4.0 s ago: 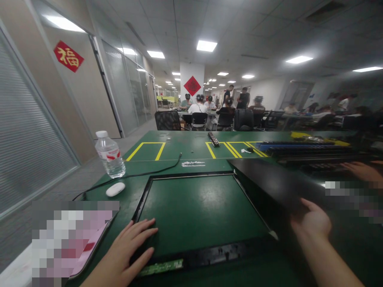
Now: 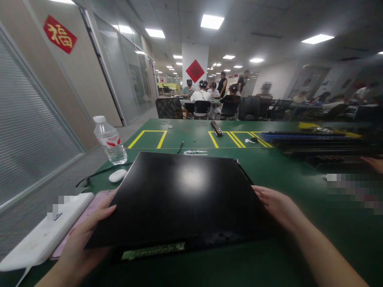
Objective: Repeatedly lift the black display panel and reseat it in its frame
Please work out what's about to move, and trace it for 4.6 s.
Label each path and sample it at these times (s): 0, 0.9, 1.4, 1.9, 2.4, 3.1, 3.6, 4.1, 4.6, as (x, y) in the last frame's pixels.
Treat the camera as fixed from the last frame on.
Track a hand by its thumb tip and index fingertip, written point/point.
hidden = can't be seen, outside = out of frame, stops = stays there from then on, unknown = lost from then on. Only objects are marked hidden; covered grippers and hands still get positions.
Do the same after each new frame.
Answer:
black display panel: (185, 196) (190, 196) (193, 195) stops
left hand: (124, 202)/(123, 184) (137, 198)/(136, 185) (145, 199)/(140, 185) (147, 204)/(145, 186) (146, 202)/(141, 189) stops
right hand: (258, 193)/(249, 187) (260, 189)/(259, 183) (260, 190)/(260, 186) (258, 192)/(257, 188) (257, 193)/(255, 190) (257, 193)/(255, 192) stops

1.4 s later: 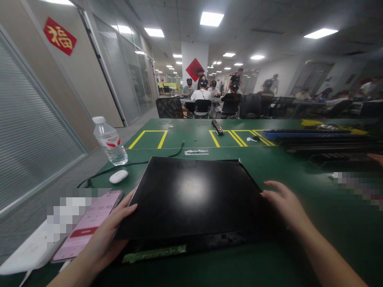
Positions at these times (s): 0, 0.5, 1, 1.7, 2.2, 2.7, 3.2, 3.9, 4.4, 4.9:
right hand: (263, 190)/(263, 185) (262, 192)/(260, 187) (260, 193)/(258, 189) (260, 193)/(258, 192) stops

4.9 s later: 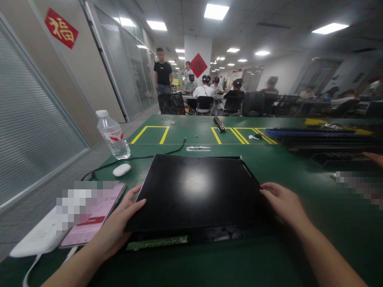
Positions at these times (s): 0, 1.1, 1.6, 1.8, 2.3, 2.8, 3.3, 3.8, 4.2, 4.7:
left hand: (149, 196)/(148, 184) (147, 194)/(147, 183) (147, 196)/(146, 184) (147, 195)/(146, 184) (146, 195)/(147, 184) (147, 195)/(147, 184) (145, 196)/(145, 185) (148, 196)/(147, 184) (146, 198)/(148, 186) (146, 204)/(147, 192)

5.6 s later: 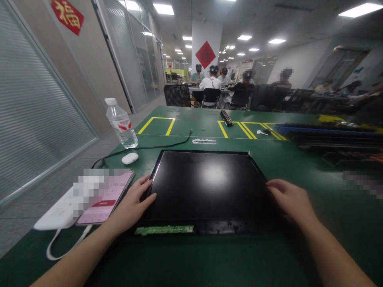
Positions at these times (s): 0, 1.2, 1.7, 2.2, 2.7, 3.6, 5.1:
left hand: (155, 192)/(156, 181) (151, 216)/(161, 196) (149, 221)/(163, 201) (155, 218)/(166, 202) (147, 197)/(154, 190) (148, 199)/(154, 182) (149, 193)/(150, 177)

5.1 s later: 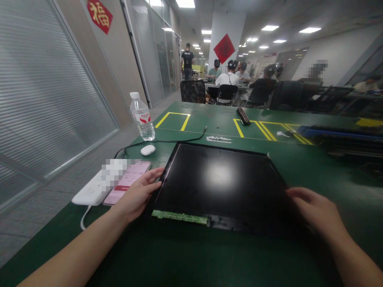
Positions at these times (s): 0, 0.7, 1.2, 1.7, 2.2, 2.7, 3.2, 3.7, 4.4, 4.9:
black display panel: (224, 184) (223, 184) (223, 185) (222, 182) (219, 183) (217, 180) (216, 176) (220, 173) (240, 180) (313, 169)
left hand: (164, 184)/(166, 170) (165, 186)/(166, 172) (166, 186)/(166, 172) (172, 187)/(165, 167) (172, 184)/(168, 167) (165, 178)/(165, 164) (165, 179)/(163, 160) (160, 175)/(155, 156) (160, 172)/(166, 162) (174, 196)/(179, 181)
right hand: (295, 196)/(288, 195) (295, 196)/(286, 195) (295, 197)/(287, 195) (295, 196)/(285, 194) (291, 195)/(282, 193) (287, 194)/(279, 193) (291, 188)/(286, 182) (297, 184)/(288, 178) (322, 198)/(328, 195) (349, 190)/(356, 194)

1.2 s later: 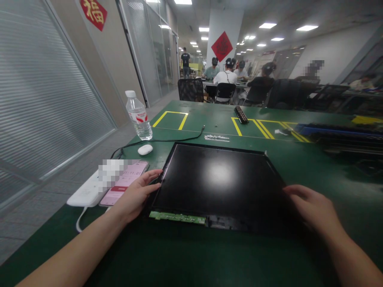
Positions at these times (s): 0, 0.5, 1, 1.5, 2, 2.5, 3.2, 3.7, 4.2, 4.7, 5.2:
black display panel: (221, 183) (220, 181) (216, 182) (215, 179) (214, 175) (218, 171) (238, 178) (309, 166) (313, 173) (317, 179) (311, 177)
left hand: (163, 185)/(163, 172) (170, 187)/(162, 167) (169, 183)/(165, 167) (161, 178)/(162, 164) (161, 179)/(160, 160) (156, 175)/(152, 156) (156, 172)/(164, 162) (171, 195)/(177, 180) (175, 203)/(181, 189) (173, 209)/(182, 191) (172, 228)/(185, 210)
right hand: (292, 194)/(284, 192) (292, 193)/(282, 191) (288, 192)/(279, 191) (285, 191)/(276, 191) (288, 186)/(284, 180) (294, 181)/(286, 175) (318, 194)/(324, 191) (345, 187)/(351, 190) unknown

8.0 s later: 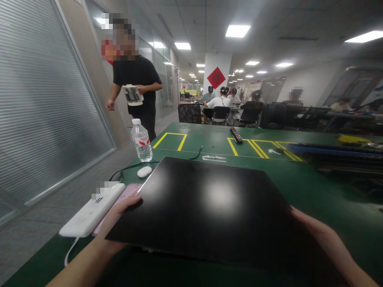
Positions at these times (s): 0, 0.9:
black display panel: (211, 207) (201, 200)
left hand: (148, 196)/(154, 186) (150, 189)/(153, 179)

